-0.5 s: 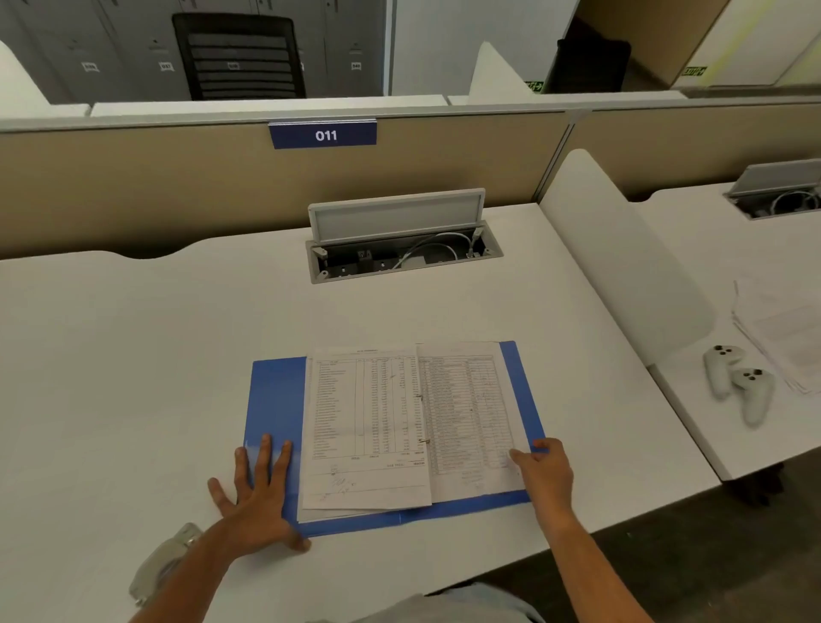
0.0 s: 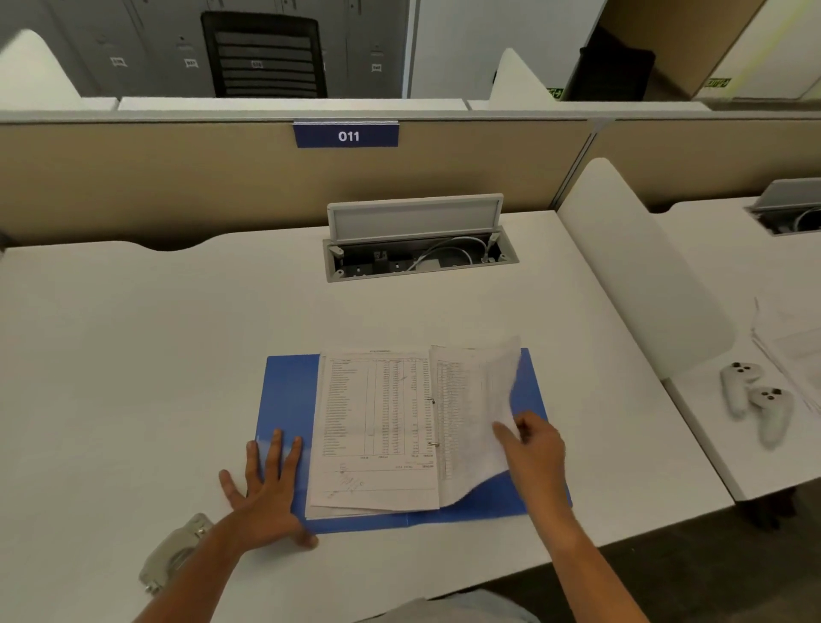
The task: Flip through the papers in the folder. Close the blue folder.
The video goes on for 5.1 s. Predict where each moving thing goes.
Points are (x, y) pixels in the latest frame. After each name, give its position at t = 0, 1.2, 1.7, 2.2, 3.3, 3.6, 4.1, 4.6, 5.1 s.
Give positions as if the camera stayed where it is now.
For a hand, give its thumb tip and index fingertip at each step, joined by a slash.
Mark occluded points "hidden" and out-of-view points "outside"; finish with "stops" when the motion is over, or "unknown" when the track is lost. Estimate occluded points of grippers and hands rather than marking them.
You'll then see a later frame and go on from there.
blue ring binder folder: (410, 439) (410, 439) (410, 439) (410, 439) (415, 436) (415, 437) (494, 417) (462, 431) (343, 433)
stack of printed papers: (423, 429) (364, 434) (396, 420) (522, 407) (527, 410) (527, 410) (527, 410) hidden hidden
left hand: (331, 532)/(286, 435) (342, 457)/(319, 447) (351, 415)/(355, 422) (437, 426)/(434, 419) (276, 462)/(237, 459) (265, 450)/(258, 461) (475, 443)/(459, 420) (456, 485)/(407, 426) (330, 469)/(257, 435)
right hand: (497, 428)/(506, 442) (419, 465)/(437, 445) (432, 463)/(438, 442) (520, 434)/(504, 438) (549, 447)/(560, 437) (546, 435)/(558, 427) (569, 417)/(563, 428) (501, 461)/(509, 422) (380, 522)/(371, 461)

